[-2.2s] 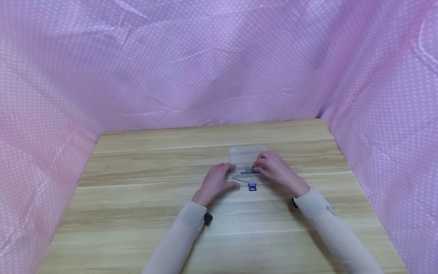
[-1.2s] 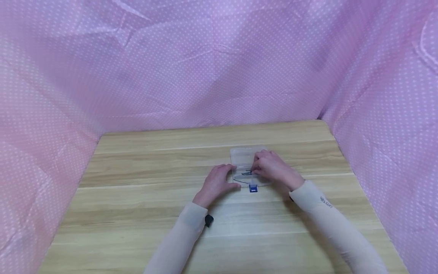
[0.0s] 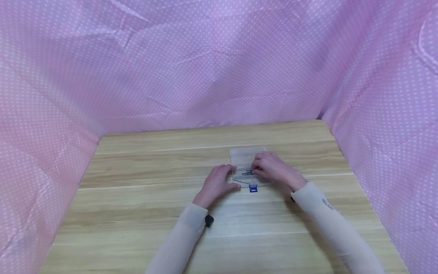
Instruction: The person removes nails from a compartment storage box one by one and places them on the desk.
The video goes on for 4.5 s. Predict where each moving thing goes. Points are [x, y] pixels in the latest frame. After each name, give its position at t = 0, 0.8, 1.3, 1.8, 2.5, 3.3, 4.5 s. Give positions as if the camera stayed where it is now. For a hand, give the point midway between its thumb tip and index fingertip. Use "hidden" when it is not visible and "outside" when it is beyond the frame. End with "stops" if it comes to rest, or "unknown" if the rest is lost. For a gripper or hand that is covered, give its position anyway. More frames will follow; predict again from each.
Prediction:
thin dark metal nail: [253, 170] [253, 170] [256, 170] [262, 169] [272, 166] [280, 167] [282, 167]
right hand: [252, 174] [252, 173] [257, 172] [263, 171] [273, 168] [281, 168] [282, 167]

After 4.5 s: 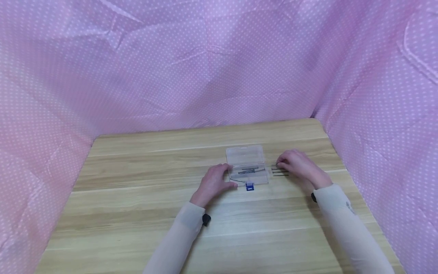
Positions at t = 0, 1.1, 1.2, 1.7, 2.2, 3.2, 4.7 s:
right hand: [278, 166] [277, 166] [277, 166] [277, 163] [270, 159] [251, 167] [241, 174]

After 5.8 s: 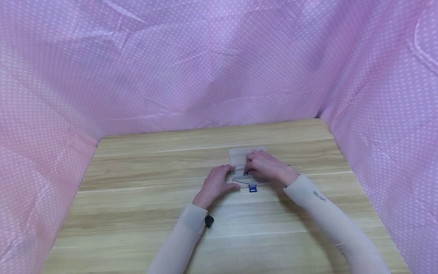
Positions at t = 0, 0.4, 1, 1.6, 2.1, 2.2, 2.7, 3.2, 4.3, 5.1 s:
thin dark metal nail: hidden hidden [248, 171] [248, 170] [250, 167] [252, 167] [258, 165] [267, 164] [281, 169] [283, 176]
right hand: [246, 176] [246, 175] [247, 173] [248, 171] [251, 170] [253, 169] [259, 168] [267, 167] [281, 171] [282, 178]

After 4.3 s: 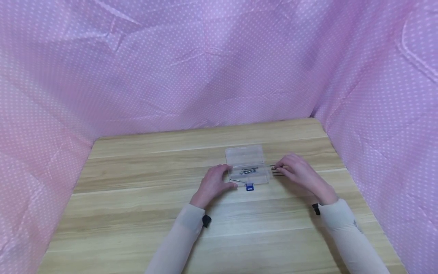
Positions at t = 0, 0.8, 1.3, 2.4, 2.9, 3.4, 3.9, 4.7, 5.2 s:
thin dark metal nail: [277, 168] [279, 174] [280, 176] stops
right hand: [278, 170] [279, 177] [279, 178] [278, 180] [279, 180] [279, 172] [273, 170] [258, 169] [252, 170]

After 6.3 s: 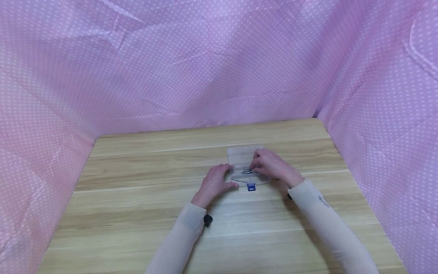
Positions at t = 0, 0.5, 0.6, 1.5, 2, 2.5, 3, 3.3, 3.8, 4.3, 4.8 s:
thin dark metal nail: [251, 170] [251, 170] [251, 170] [253, 167] [257, 166] [263, 165] [268, 164] [271, 164] [276, 166] [282, 168] [283, 172]
right hand: [251, 173] [251, 172] [251, 172] [255, 168] [259, 168] [265, 167] [271, 166] [273, 166] [279, 167] [285, 170] [287, 174]

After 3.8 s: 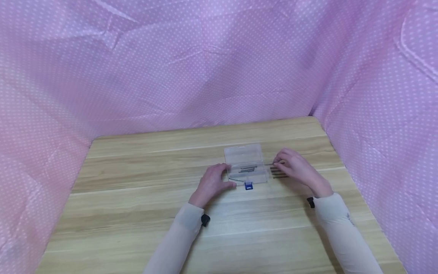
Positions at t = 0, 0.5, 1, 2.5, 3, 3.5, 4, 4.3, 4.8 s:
thin dark metal nail: [272, 164] [278, 167] [280, 171] [282, 179] [282, 181] [283, 182] [283, 182] [283, 182] hidden
right hand: [275, 165] [282, 168] [283, 172] [284, 180] [284, 181] [284, 175] [279, 165] [276, 164] [266, 167]

